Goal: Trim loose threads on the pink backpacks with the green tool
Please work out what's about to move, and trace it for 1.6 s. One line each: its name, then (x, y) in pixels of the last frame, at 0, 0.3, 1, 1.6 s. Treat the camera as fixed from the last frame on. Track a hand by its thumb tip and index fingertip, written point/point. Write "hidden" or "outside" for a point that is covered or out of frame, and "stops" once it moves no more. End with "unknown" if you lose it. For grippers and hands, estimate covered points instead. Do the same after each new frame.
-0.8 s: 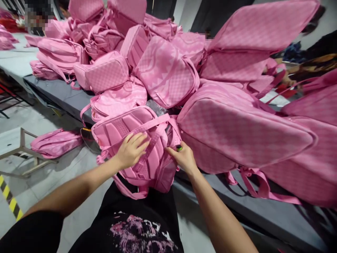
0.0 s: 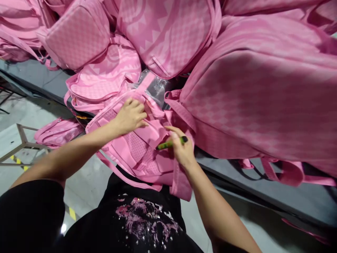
green thread-trimming tool: (172, 143) (177, 141) (188, 140) (177, 138)
pink patterned backpack: (140, 144) (141, 141) (132, 133) (128, 130)
left hand: (145, 123)/(140, 119) (140, 116)/(130, 109) (152, 135)/(149, 131) (151, 133)/(150, 133)
right hand: (167, 129)/(161, 127) (190, 129)/(171, 131) (177, 134)/(177, 130) (162, 133)/(163, 132)

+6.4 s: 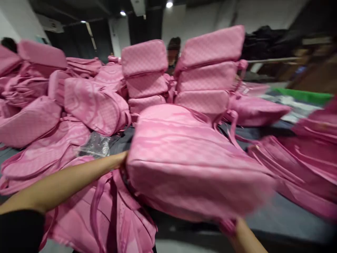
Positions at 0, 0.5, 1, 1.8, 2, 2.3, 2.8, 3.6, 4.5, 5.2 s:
green thread-trimming tool: hidden hidden hidden outside (131, 223) (115, 213) (116, 217) (129, 201) hidden (116, 211)
pink patterned backpack: (100, 211) (100, 211) (89, 219) (108, 243) (132, 246) (129, 233) (130, 228) (131, 221) (128, 217) (133, 214)
pink patterned backpack: hidden (211, 155) (175, 171) stops

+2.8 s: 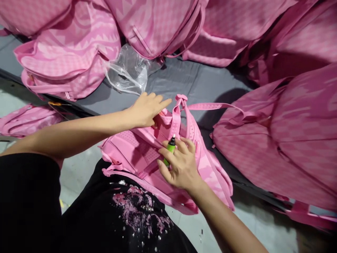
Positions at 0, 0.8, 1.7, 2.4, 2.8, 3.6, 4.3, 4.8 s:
green thread-trimming tool: (170, 151) (177, 141) hidden (173, 147) (175, 142) (181, 139) (175, 140) (165, 138)
pink patterned backpack: (163, 158) (163, 154) (161, 150) (166, 150) (165, 151) (162, 150) (166, 151) (170, 151)
left hand: (155, 124)/(172, 99) (158, 123)/(185, 107) (161, 127)/(179, 102) (154, 123)/(174, 101) (156, 125)/(173, 102) (163, 120)/(190, 101) (141, 125)/(170, 95) (144, 121)/(169, 102)
right hand: (160, 157)/(158, 151) (170, 149)/(165, 142) unknown

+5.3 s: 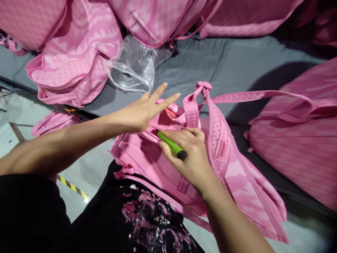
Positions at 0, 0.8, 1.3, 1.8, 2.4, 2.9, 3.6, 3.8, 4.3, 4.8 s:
green thread-trimming tool: (171, 145) (163, 143) (148, 72) (193, 100) (196, 96) hidden hidden hidden (226, 98) (322, 160)
pink patterned backpack: (195, 162) (180, 165) (167, 161) (160, 158) (173, 165) (172, 159) (170, 163) (174, 163) (172, 164) (184, 191)
clear plastic bag: (134, 65) (134, 65) (134, 65) (161, 78) (182, 82) (206, 73) (205, 76) (204, 77) (205, 75) (213, 77)
small black tag: hidden hidden hidden hidden hidden hidden hidden hidden (209, 100) (219, 134)
left hand: (145, 121)/(178, 94) (144, 116)/(177, 97) (140, 126)/(165, 104) (119, 124)/(147, 102) (126, 122)/(151, 101) (125, 121)/(154, 99) (131, 119)/(158, 98) (133, 118)/(158, 98) (134, 118)/(161, 98) (174, 129)/(182, 102)
right hand: (160, 141)/(158, 135) (154, 138)/(153, 132) (147, 80)/(132, 82) (193, 102)/(193, 100) (194, 105)/(187, 98) (202, 97)/(203, 91) (219, 88)/(221, 87) (215, 92)/(219, 86) (230, 99)/(225, 98) (252, 139)/(247, 128)

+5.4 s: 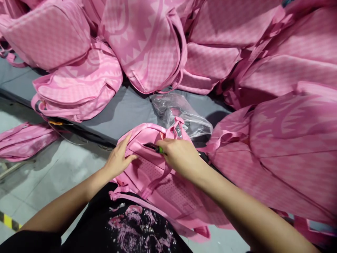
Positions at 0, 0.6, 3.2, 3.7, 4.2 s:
green thread-trimming tool: (160, 150) (142, 145) (165, 139) (189, 124) (227, 136)
pink patterned backpack: (161, 183) (159, 176) hidden hidden outside
pink patterned backpack: (79, 84) (79, 84) (82, 90) (113, 118) (157, 159)
left hand: (135, 153)/(131, 132) (130, 152)/(129, 137) (98, 110)/(92, 108) unknown
right hand: (166, 150)/(159, 150) (135, 148)/(140, 148) (169, 139)/(161, 129) (184, 123)/(186, 119) (217, 128)/(214, 128)

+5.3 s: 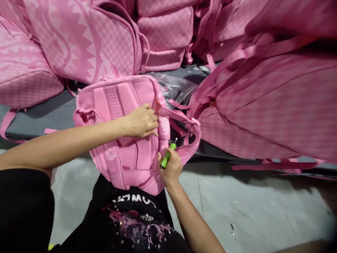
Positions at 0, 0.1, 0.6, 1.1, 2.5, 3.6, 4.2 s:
green thread-trimming tool: (168, 155) (166, 158) (159, 155) (159, 155) (155, 139) (154, 138) (164, 159)
pink patterned backpack: (126, 134) (119, 133) (117, 136) (118, 138) (109, 126) (112, 135) (101, 138)
left hand: (157, 134)/(149, 127) (151, 137)/(143, 129) (144, 135)/(138, 123) (130, 122)/(122, 113) (137, 135)/(136, 136) (137, 135)/(135, 134) (127, 141)/(119, 140)
right hand: (160, 153)/(165, 148) (157, 156)/(162, 151) (153, 154)/(156, 150) (154, 154)/(156, 148) (144, 135)/(147, 136) (141, 136)/(145, 136) (151, 155)/(153, 141)

